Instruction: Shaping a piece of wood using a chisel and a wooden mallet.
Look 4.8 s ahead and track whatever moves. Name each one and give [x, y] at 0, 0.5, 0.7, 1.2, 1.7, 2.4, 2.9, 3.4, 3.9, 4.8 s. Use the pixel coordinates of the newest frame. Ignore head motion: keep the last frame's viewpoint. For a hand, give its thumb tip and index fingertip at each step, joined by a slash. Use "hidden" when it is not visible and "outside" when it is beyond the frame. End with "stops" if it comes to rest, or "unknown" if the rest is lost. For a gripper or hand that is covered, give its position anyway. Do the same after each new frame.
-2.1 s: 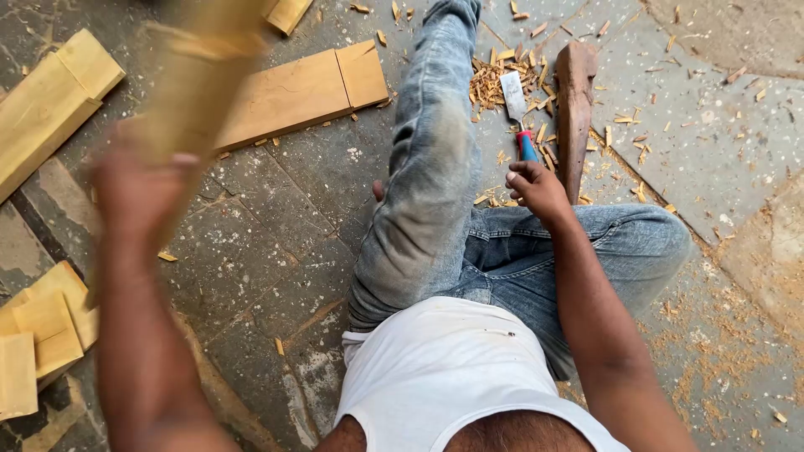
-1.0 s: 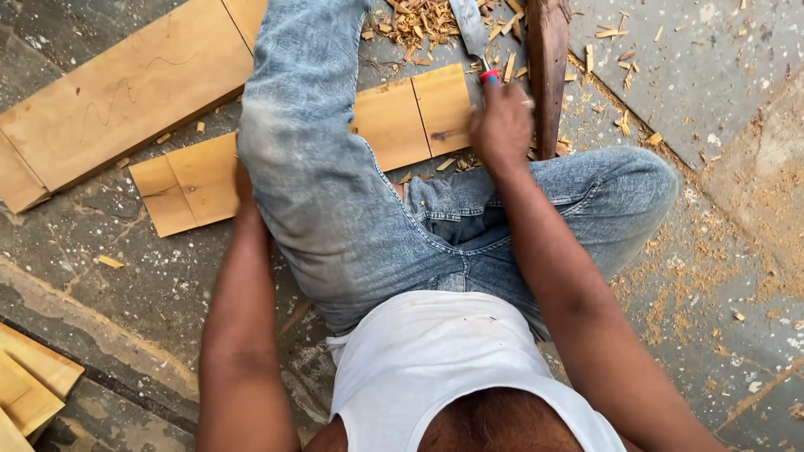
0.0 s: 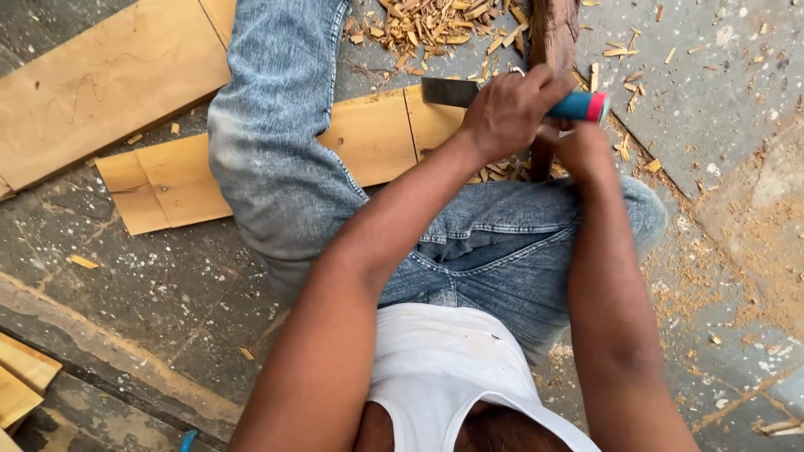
chisel with blue and red handle: [515, 98] [495, 64] [493, 67] [489, 61] [488, 60] [475, 59] [485, 78] [484, 73] [474, 84] [479, 93]
dark wooden mallet: [551, 69] [585, 71] [666, 71] [680, 104] [641, 110] [586, 106] [687, 131] [600, 105] [588, 128] [583, 113]
left hand: [550, 102]/[565, 81] [568, 55]/[558, 22] [548, 54]/[551, 41] [553, 55]/[550, 35] [543, 49]/[541, 37] [518, 36]/[529, 28] [537, 53]/[539, 57] [542, 59]/[539, 48] [515, 59]/[524, 54] [539, 77]/[544, 65]
right hand: [540, 133]/[554, 117] [569, 95]/[587, 97] [627, 104]/[651, 97] [626, 154]/[630, 149] [621, 151]/[635, 129] [579, 175]/[616, 130] [645, 214]/[707, 158] [722, 172]/[704, 159] [569, 202]/[615, 135] [561, 194]/[607, 125]

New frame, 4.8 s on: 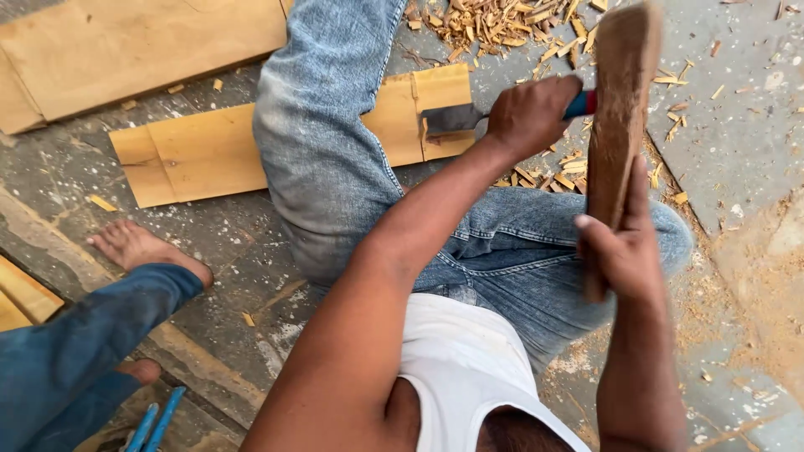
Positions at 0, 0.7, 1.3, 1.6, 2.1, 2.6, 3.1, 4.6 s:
chisel with blue and red handle: [513, 112] [542, 148] [516, 156] [512, 139] [507, 147] [509, 151] [508, 156] [502, 152]
dark wooden mallet: [616, 144] [642, 130] [620, 119] [680, 121] [754, 288] [621, 181] [719, 253] [616, 191]
left hand: [573, 102]/[580, 91] [602, 169]/[609, 131] [578, 159]/[586, 153] [573, 127]/[573, 127] [564, 147]/[568, 135] [564, 148]/[570, 142] [563, 142]/[571, 138] [548, 144]/[558, 140]
right hand: [582, 223]/[637, 159] [606, 173]/[637, 147] [598, 162]/[632, 129] [637, 172]/[686, 140] [761, 285]/[788, 264] [581, 253]/[635, 194] [676, 286]/[765, 256] [597, 250]/[645, 190]

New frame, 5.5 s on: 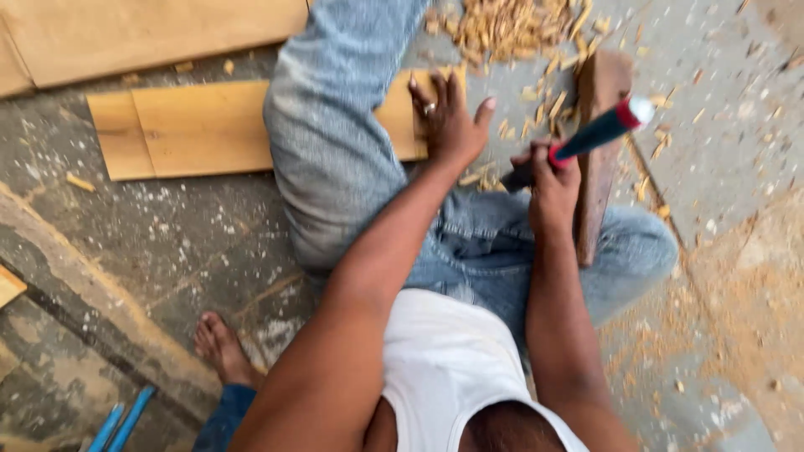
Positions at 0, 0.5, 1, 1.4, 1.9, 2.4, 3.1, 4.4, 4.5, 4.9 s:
short yellow wooden plank: [239, 127] [249, 124] [296, 101] stops
chisel with blue and red handle: [572, 148] [597, 143] [523, 131] [544, 24] [539, 22] [530, 24] hidden [518, 20] [519, 19] [516, 8]
dark wooden mallet: [598, 151] [598, 151] [598, 151] [601, 125] [591, 119] [593, 129] [582, 29] [652, 111] stops
left hand: [490, 104]/[446, 71] [427, 146]/[453, 79] [542, 174]/[551, 102] [571, 60]/[565, 22] [580, 61]/[569, 16] [568, 53]/[553, 29] [545, 55]/[544, 35] [561, 43]/[527, 35] [564, 42]/[532, 32] [560, 33]/[533, 23]
right hand: [541, 149]/[538, 145] [564, 145]/[563, 139] [513, 140]/[524, 126] [557, 195]/[600, 149] [555, 190]/[606, 140] [557, 193]/[610, 146] [570, 137]/[619, 44] [592, 179]/[674, 123] [591, 178]/[673, 124] [586, 183]/[667, 129]

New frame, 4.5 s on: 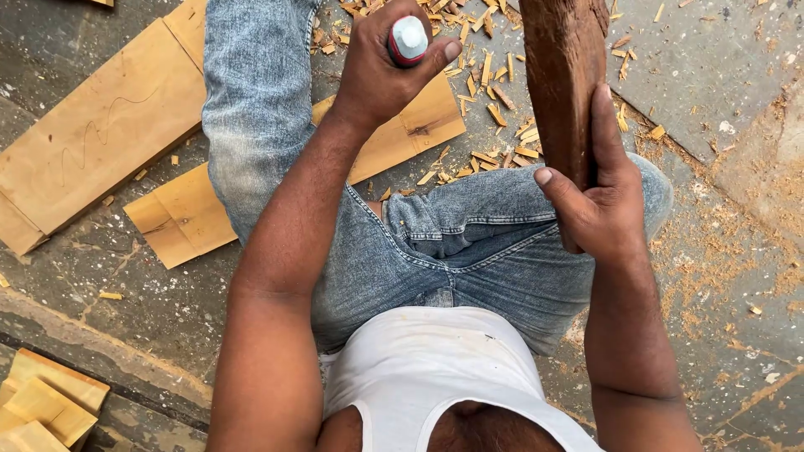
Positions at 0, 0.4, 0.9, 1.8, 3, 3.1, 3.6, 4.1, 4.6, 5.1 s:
chisel with blue and red handle: [406, 43] [400, 32] [408, 42] [395, 33] [421, 48] [425, 50] [426, 53] [424, 59] [417, 49] [416, 61]
dark wooden mallet: [564, 94] [560, 101] [573, 96] [684, 91] [571, 80] [576, 79] [575, 86] [575, 88] [576, 94] [592, 66]
left hand: [459, 48]/[425, 48] [453, 39]/[425, 37] [457, 48]/[425, 52] [433, 46]/[412, 48] [468, 51]/[438, 54] [468, 55]/[437, 58] [469, 59]/[440, 62] [468, 62]/[438, 67] [463, 54]/[435, 56] [450, 65]/[437, 64]
right hand: [540, 172]/[603, 94] [536, 179]/[597, 103] [543, 180]/[614, 100] [506, 156]/[539, 41] [526, 178]/[597, 75] [529, 175]/[604, 81] [531, 172]/[608, 82] [531, 177]/[608, 86] [534, 176]/[614, 84] [532, 159]/[625, 36]

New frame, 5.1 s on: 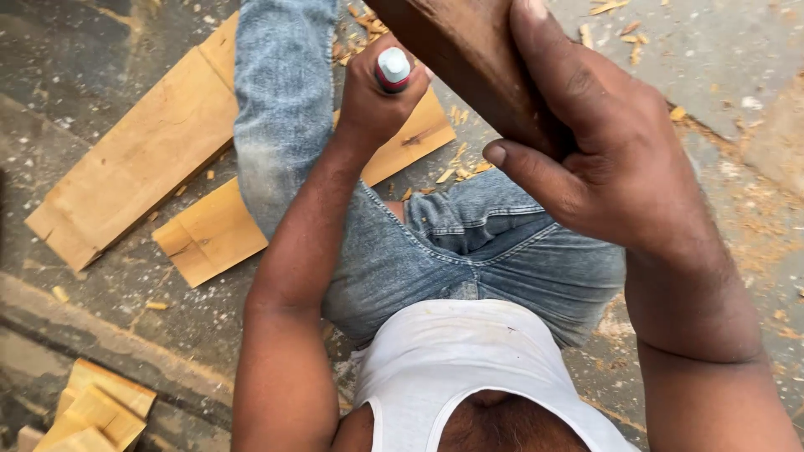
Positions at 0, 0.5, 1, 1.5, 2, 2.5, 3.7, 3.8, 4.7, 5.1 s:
chisel with blue and red handle: [392, 70] [395, 67] [399, 73] [389, 75] [387, 76] [377, 87] [386, 74] [387, 75] [385, 87] [385, 91]
dark wooden mallet: [465, 53] [482, 71] [487, 72] [462, 71] [474, 64] [386, 58] [506, 79] [505, 80] [375, 62] [404, 61]
left hand: [426, 68]/[412, 70] [433, 66]/[408, 70] [436, 72]/[410, 78] [417, 74]/[399, 82] [422, 74]/[399, 81] [413, 87]/[405, 89] [427, 68]/[401, 79] [427, 70]/[402, 81] [417, 83]/[410, 70] [420, 89]/[409, 75]
right hand: [494, 147]/[536, 14] [493, 154]/[534, 28] [500, 158]/[548, 44] [491, 167]/[517, 22] [476, 159]/[496, 42] [449, 146]/[443, 42] [508, 166]/[550, 63] [507, 168]/[551, 63] [449, 152]/[422, 58] [474, 165]/[463, 71]

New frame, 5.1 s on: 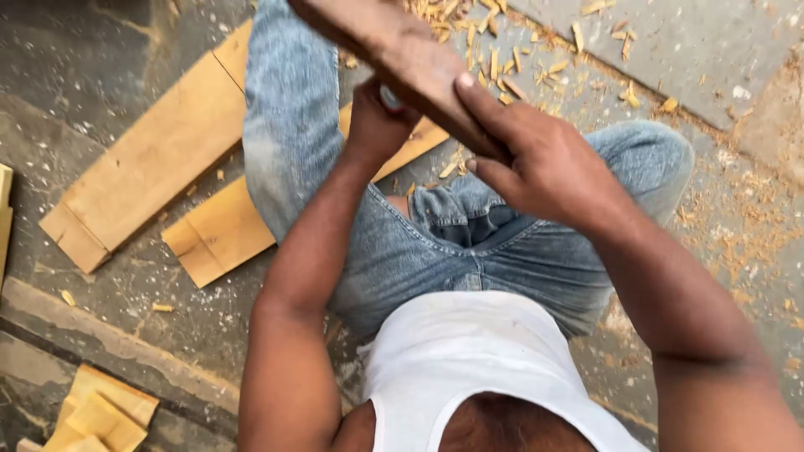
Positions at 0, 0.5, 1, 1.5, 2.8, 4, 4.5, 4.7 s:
chisel with blue and red handle: [391, 97] [386, 82] [390, 93] hidden [396, 104] [400, 112] stops
dark wooden mallet: [408, 65] [461, 79] [484, 82] [387, 58] [486, 81] [401, 70] [361, 84] [439, 58]
left hand: [425, 95]/[414, 82] [422, 77]/[400, 87] [426, 88]/[401, 95] [423, 99]/[425, 81] [432, 100]/[409, 110] [428, 111]/[420, 102] [425, 112]/[418, 97] [432, 106]/[414, 116]
right hand: [475, 166]/[465, 75] [485, 173]/[502, 71] [499, 171]/[524, 65] [457, 167]/[440, 56] [493, 165]/[530, 55] [454, 159]/[432, 65] [451, 178]/[426, 95] [467, 139]/[468, 52]

